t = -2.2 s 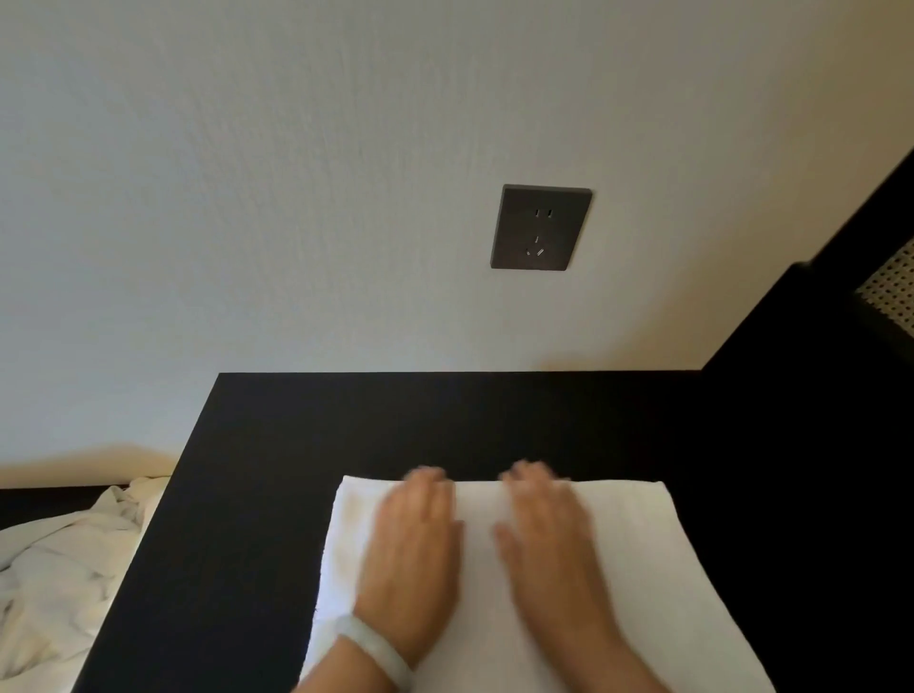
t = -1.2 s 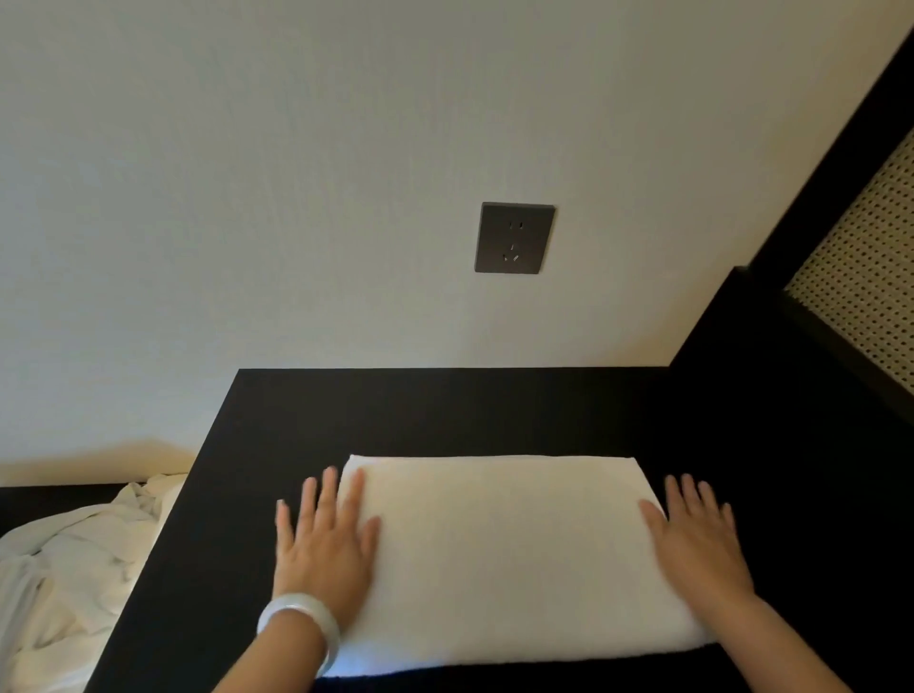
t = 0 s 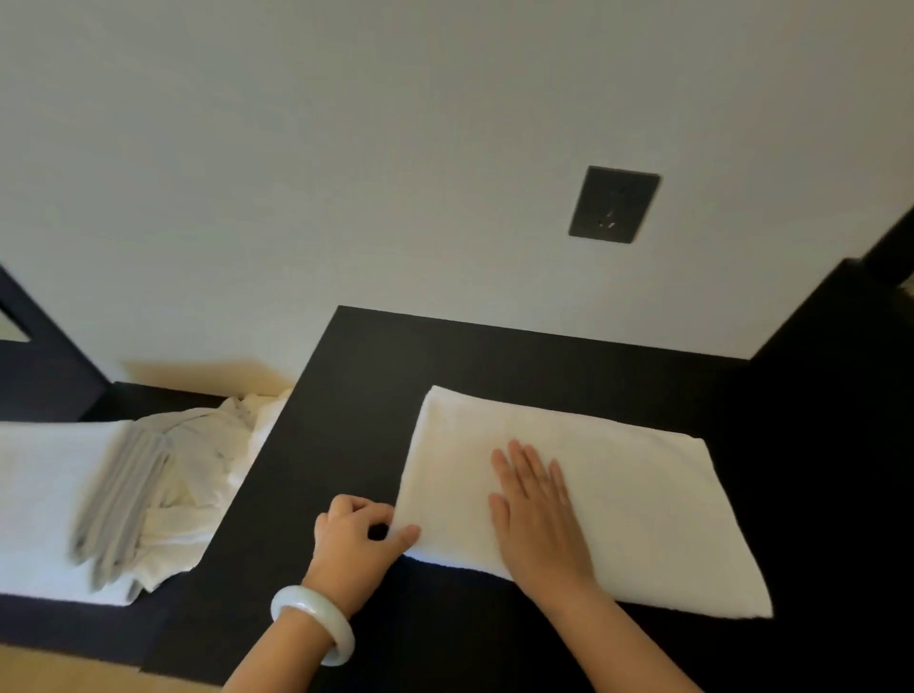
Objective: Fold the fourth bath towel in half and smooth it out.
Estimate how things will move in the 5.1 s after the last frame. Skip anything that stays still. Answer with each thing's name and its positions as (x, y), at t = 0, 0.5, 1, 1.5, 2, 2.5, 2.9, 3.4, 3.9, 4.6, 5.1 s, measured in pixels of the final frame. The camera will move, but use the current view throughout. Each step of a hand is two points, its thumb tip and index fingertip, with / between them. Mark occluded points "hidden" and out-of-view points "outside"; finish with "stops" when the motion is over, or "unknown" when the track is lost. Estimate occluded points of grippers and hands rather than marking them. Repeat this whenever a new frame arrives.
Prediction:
white bath towel: (571, 500) (571, 500) (571, 500) (571, 500) (571, 500) (571, 500) (576, 499) (520, 488) (219, 465) outside (23, 484)
left hand: (418, 525)/(412, 523) (416, 499)/(413, 472) (483, 471)/(471, 420) (481, 471)/(469, 420) (488, 473)/(476, 421) (479, 442)/(457, 397) (431, 441)/(401, 439) (362, 447)/(375, 457) (49, 456)/(70, 459) outside outside
right hand: (492, 491)/(504, 440) (494, 493)/(506, 441) (645, 510)/(673, 464) (495, 469)/(500, 421) (676, 450)/(695, 416) (685, 481)/(713, 444) (701, 489)/(722, 496) (623, 441)/(627, 438) (337, 399)/(365, 391) (76, 445)/(81, 439) (120, 469)/(137, 469)

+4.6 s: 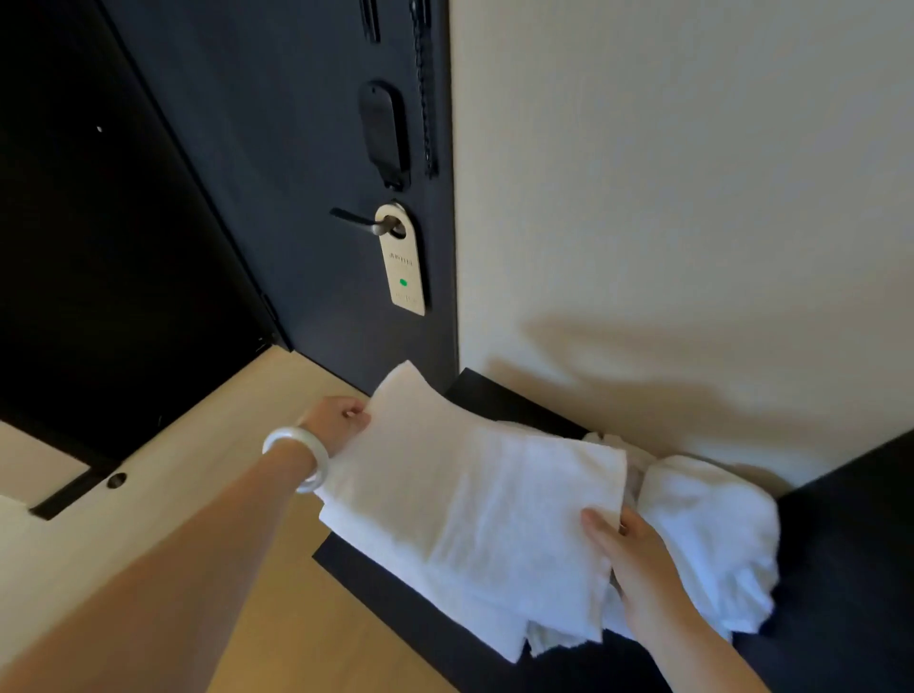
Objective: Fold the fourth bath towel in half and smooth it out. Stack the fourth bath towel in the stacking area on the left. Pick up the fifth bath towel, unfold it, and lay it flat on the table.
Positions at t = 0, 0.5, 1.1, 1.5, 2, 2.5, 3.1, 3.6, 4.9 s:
white bath towel: (471, 500) (470, 506) (475, 504) (503, 487) stops
white bath towel: (710, 536) (710, 536) (710, 536) (710, 536) (713, 533) (692, 516) outside outside outside
left hand: (362, 416)/(370, 422) (356, 456)/(354, 446) (363, 467)/(356, 439) (444, 452)/(432, 408) (690, 539)/(663, 501) (665, 499)/(653, 503) outside outside outside
right hand: (581, 519)/(580, 509) (569, 534)/(573, 532) (581, 538)/(578, 537) (637, 548)/(634, 549) (704, 545)/(764, 540) (694, 505)/(702, 501) unknown

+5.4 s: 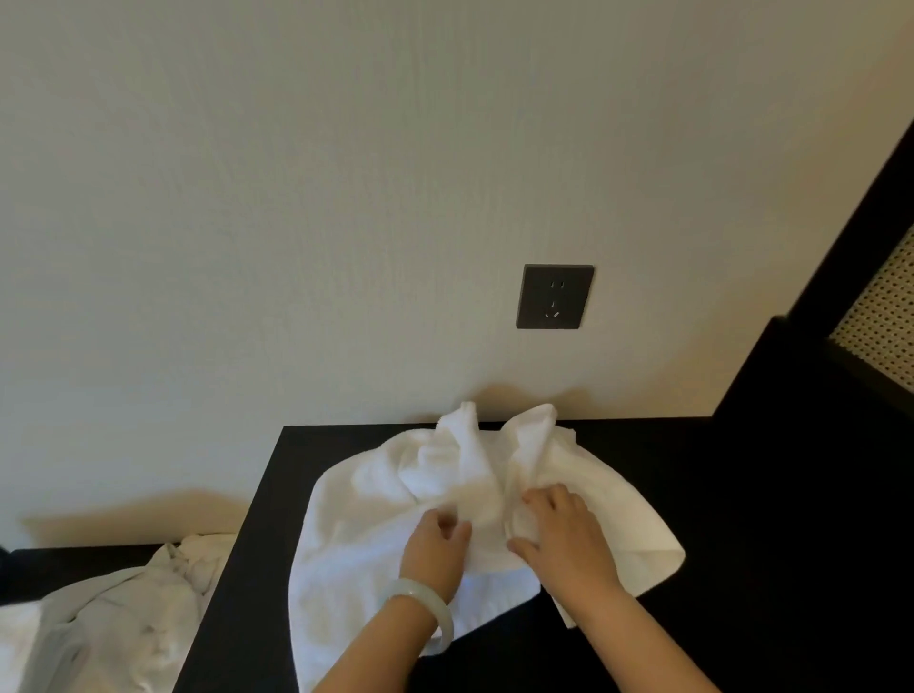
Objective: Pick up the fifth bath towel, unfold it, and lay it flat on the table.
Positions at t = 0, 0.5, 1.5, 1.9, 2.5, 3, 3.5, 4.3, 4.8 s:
white bath towel: (478, 522) (479, 517) (490, 550) (488, 554) (505, 555) (509, 319) (495, 333) (501, 354) (476, 552)
left hand: (467, 523)/(469, 527) (463, 518)/(459, 530) (476, 490)/(465, 454) (406, 531)/(447, 506) (410, 503)/(414, 469) (248, 134)/(266, 137) (241, 210)/(223, 229) (254, 260)/(250, 259) outside
right hand: (507, 531)/(521, 493) (503, 525)/(507, 509) (643, 566)/(639, 556) (689, 533)/(683, 519) (705, 507)/(697, 495) (805, 229)/(813, 191) (772, 239)/(769, 233) (758, 283)/(753, 285) outside

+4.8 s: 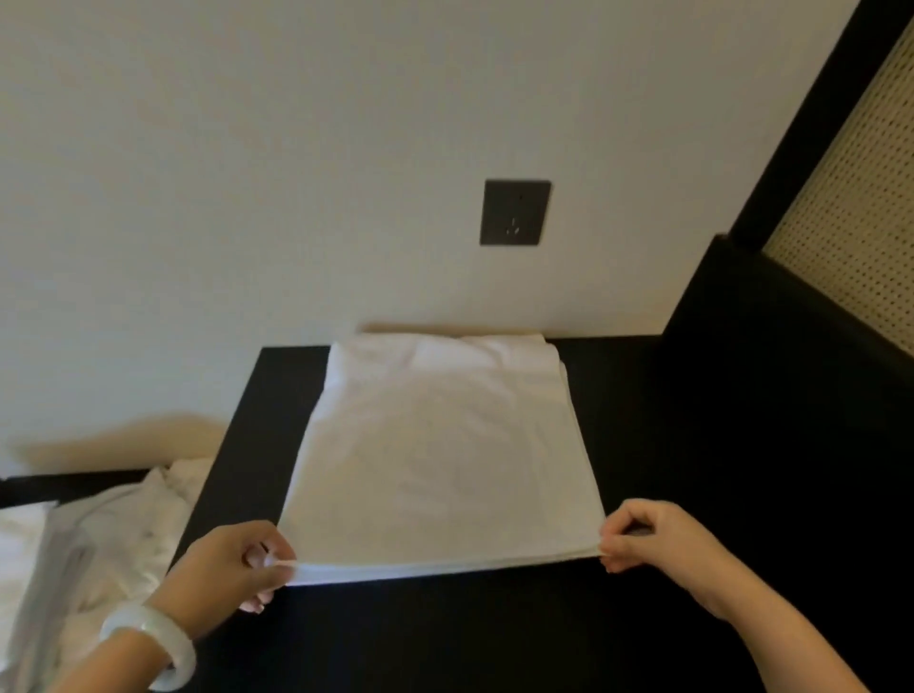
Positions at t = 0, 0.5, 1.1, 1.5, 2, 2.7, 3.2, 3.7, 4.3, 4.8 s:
white bath towel: (446, 450) (444, 450) (453, 464) (453, 464) (453, 464) (455, 461) (453, 463) (463, 468) (462, 486) (462, 486)
left hand: (284, 581)/(285, 575) (301, 501)/(300, 507) (373, 476)/(360, 428) (388, 519)/(376, 498) (404, 420)/(397, 392) (342, 361)/(326, 365) (340, 357)/(341, 349) (346, 356)/(344, 347) (392, 404)/(393, 390) (400, 371)/(385, 345)
right hand: (598, 549)/(599, 544) (584, 492)/(608, 505) (516, 459)/(516, 419) (486, 484)/(494, 473) (427, 412)/(428, 384) (539, 352)/(572, 364) (515, 367)/(521, 353) (528, 354)/(544, 354) (452, 367)/(450, 354) (508, 351)/(527, 337)

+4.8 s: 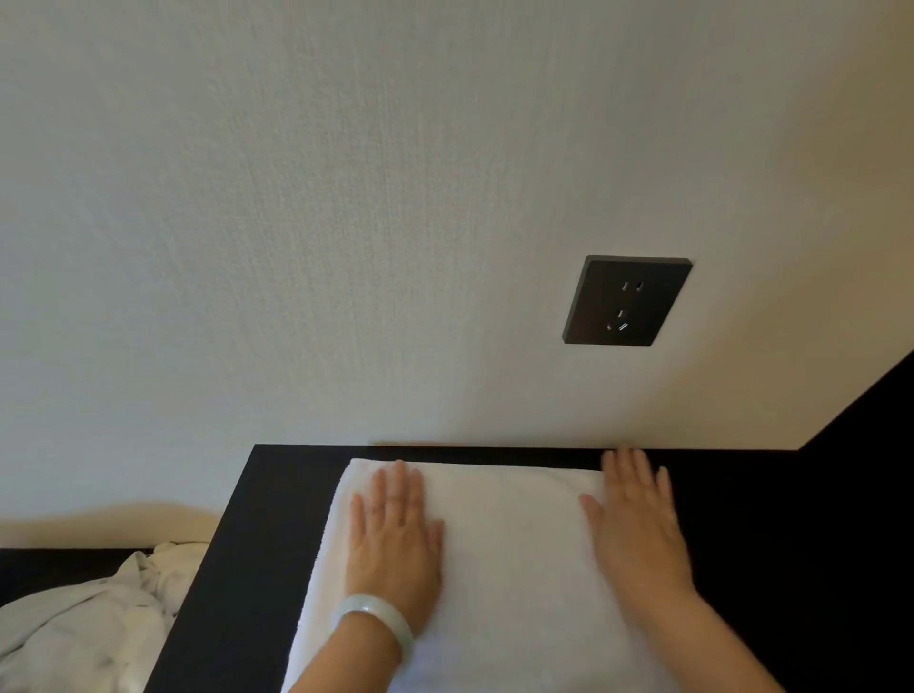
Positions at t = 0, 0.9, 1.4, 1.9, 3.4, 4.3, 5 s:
white bath towel: (493, 586) (493, 586) (493, 586) (493, 586) (493, 586) (493, 586) (522, 618)
left hand: (434, 509)/(414, 462) (413, 512)/(404, 461) (414, 571)/(403, 511) (401, 647)/(392, 563) outside outside outside
right hand: (591, 488)/(613, 456) (575, 508)/(601, 459) (585, 557)/(605, 505) (607, 633)/(622, 557) outside outside outside

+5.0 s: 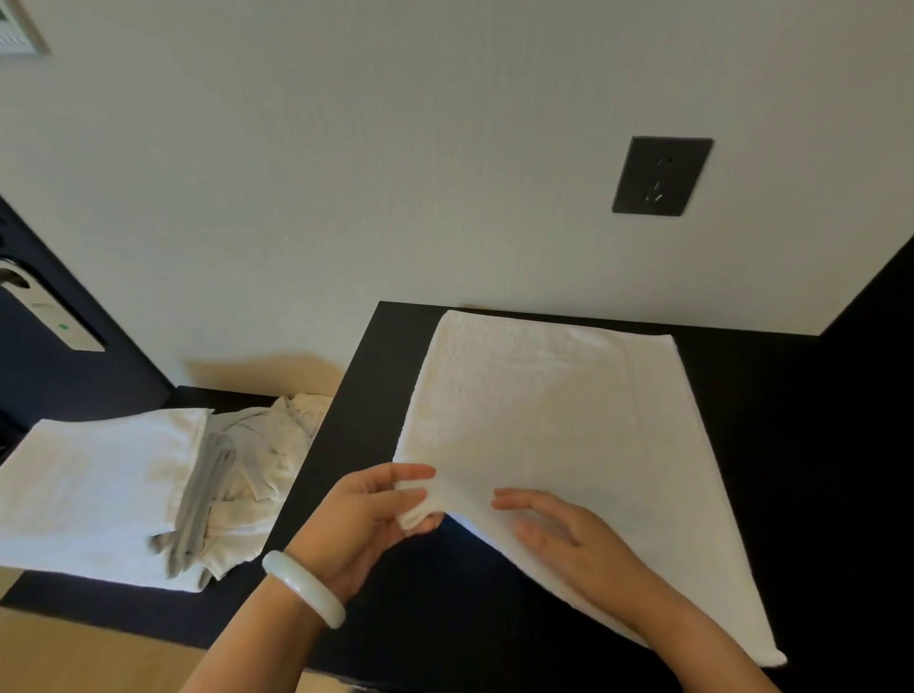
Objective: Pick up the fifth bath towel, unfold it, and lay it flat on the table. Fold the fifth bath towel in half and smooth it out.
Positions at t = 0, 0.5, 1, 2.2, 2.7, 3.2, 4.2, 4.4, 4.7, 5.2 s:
white bath towel: (564, 457) (561, 439) (544, 416) (552, 466) (534, 460) (543, 459) stops
left hand: (421, 503)/(437, 481) (437, 368)/(442, 375) (452, 323)/(444, 333) (405, 362)/(409, 371) (411, 367)/(412, 381) (453, 389)/(434, 357) (481, 413)/(469, 369) (480, 413)/(468, 371) (576, 488)/(565, 428) (405, 473)/(382, 426)
right hand: (503, 525)/(488, 500) (664, 483)/(685, 488) (635, 348)/(638, 355) (675, 376)/(675, 388) (646, 382)/(650, 392) (612, 378)/(621, 355) (609, 457)/(634, 412) (659, 464)/(695, 426) (561, 412)/(564, 368) (519, 427)/(537, 384)

